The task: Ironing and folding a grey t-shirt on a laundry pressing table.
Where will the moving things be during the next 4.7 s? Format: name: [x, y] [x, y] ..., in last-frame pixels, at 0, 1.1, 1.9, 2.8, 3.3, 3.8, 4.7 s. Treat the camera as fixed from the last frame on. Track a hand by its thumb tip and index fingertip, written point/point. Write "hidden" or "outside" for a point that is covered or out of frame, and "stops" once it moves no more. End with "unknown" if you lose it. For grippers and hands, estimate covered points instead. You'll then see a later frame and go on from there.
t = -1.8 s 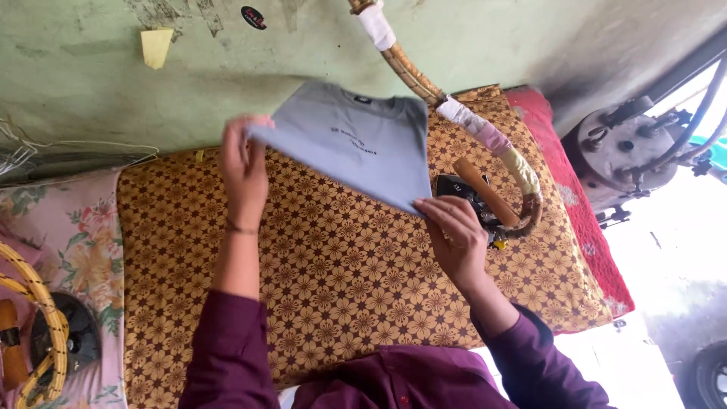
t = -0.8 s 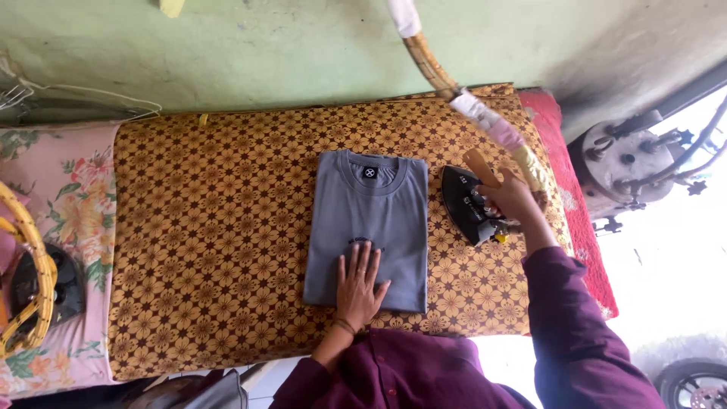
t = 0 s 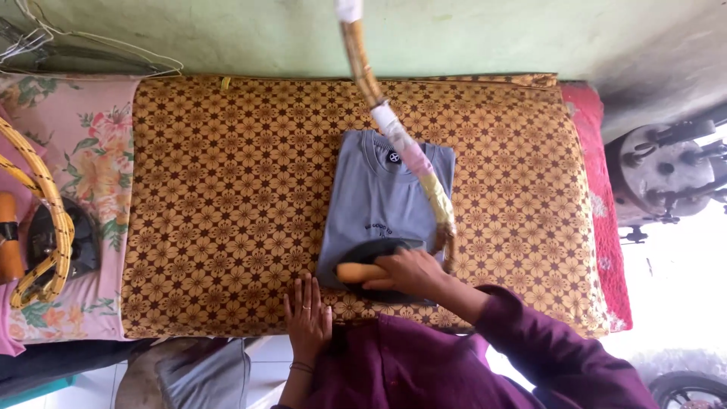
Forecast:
blue-grey t-shirt with black lettering: [384, 218] [384, 218] [384, 218] [389, 220] [393, 223] [411, 273] outside
black steam iron with wooden handle: [384, 268] [372, 160] [447, 142] [511, 178] [559, 125] stops
left hand: [326, 307]/[313, 280] [326, 304]/[321, 280] [338, 253]/[329, 230] [334, 238]/[323, 238] [337, 241]/[327, 252] [329, 257]/[327, 247] outside
right hand: [368, 291]/[385, 274] [360, 148]/[382, 141] [445, 115]/[467, 121] [515, 161]/[533, 143] [434, 265]/[445, 268] [489, 308]/[487, 300] unknown

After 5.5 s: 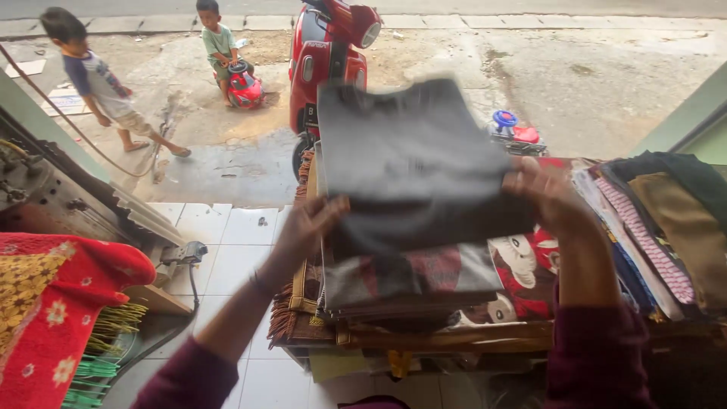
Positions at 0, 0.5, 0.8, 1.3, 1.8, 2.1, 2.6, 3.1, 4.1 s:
blue-grey t-shirt with black lettering: [420, 170] [399, 212] [396, 215] [436, 245] hidden hidden hidden hidden hidden
left hand: [340, 204]/[343, 203] [339, 269]/[336, 271] [324, 297]/[325, 292] outside outside outside outside unknown
right hand: [511, 180]/[501, 171] [480, 253]/[474, 235] [483, 256]/[484, 233] outside outside outside outside outside outside

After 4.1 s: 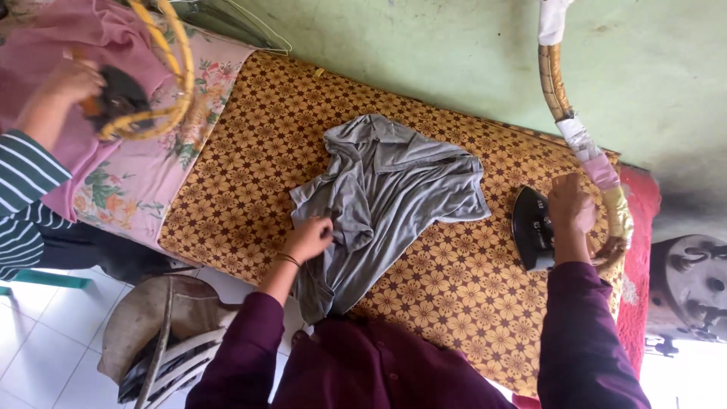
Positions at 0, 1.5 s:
plain light grey t-shirt: [381, 199] [335, 211]
left hand: [331, 244]/[328, 222] [262, 306]/[259, 306]
right hand: [546, 190]/[567, 181] [481, 214]/[486, 214]

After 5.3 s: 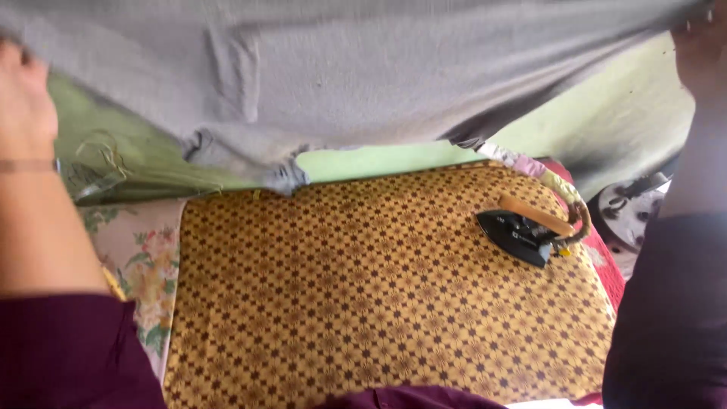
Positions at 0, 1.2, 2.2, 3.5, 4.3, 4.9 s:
plain light grey t-shirt: [352, 74] [364, 281] [371, 287] [360, 265] [349, 282] [360, 275]
left hand: outside/[1, 16] [230, 381]/[215, 375] [239, 260]/[234, 270] [247, 222]/[221, 213] [334, 373]/[322, 347] [347, 402]/[337, 403]
right hand: [726, 14]/outside [547, 356]/[546, 348] [501, 201]/[516, 179] [458, 178]/[459, 160] [486, 306]/[505, 286] [531, 319]/[546, 336]

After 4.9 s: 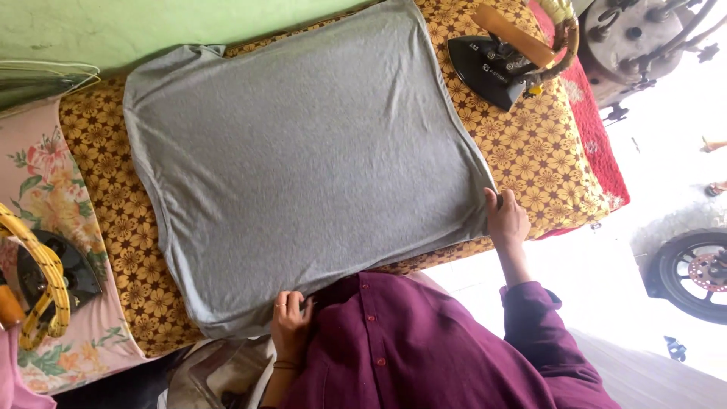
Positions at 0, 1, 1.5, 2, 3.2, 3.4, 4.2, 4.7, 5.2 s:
black steam iron with wooden handle: [492, 68] [492, 68] [492, 68] [513, 91] [266, 256] [385, 213] [300, 224] [172, 176] [410, 125]
plain light grey t-shirt: [301, 170] [338, 163] [338, 163] [343, 182] [305, 178] [317, 183] [317, 176] stops
left hand: [311, 298]/[301, 301] [381, 229]/[357, 206] [284, 277]/[245, 278] [216, 327]/[196, 343] [195, 335]/[204, 336] [204, 326]/[207, 333] [199, 267]/[164, 253] [193, 275]/[160, 259] [192, 267]/[161, 252]
right hand: [487, 190]/[500, 203] [453, 200]/[464, 161] [497, 70]/[521, 21] [516, 62]/[526, 53] [234, 253]/[255, 236] [384, 199]/[380, 187] [297, 229]/[311, 208] [131, 159]/[162, 146] [413, 92]/[422, 99]

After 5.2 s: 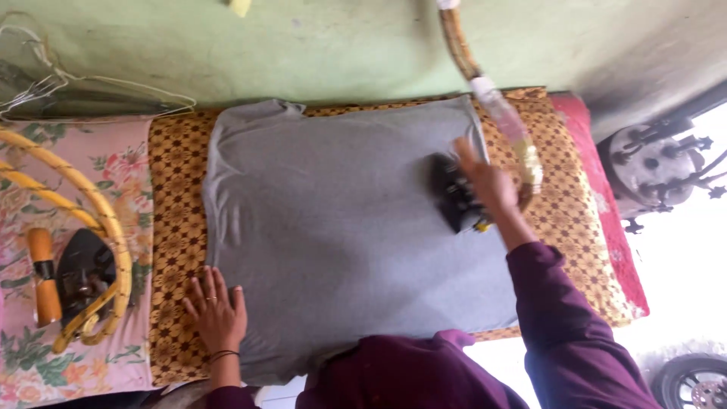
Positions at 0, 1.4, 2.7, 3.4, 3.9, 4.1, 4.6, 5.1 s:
black steam iron with wooden handle: [460, 192] [572, 209] [545, 208] stops
plain light grey t-shirt: [352, 233] [352, 233] [364, 217] [345, 195] [357, 193] [360, 195] [358, 195] [359, 233]
left hand: [237, 287]/[213, 268] [425, 290]/[399, 267] outside [205, 224]/[207, 221] [205, 306]/[197, 305] [226, 289]/[219, 293] [186, 303]/[172, 300] [200, 357]/[186, 350]
right hand: [466, 165]/[472, 172] [565, 187]/[582, 163] [547, 284]/[550, 276] [525, 203]/[515, 196] [506, 244]/[530, 248] [504, 243]/[528, 242] [541, 236]/[556, 227] [538, 291]/[532, 281]

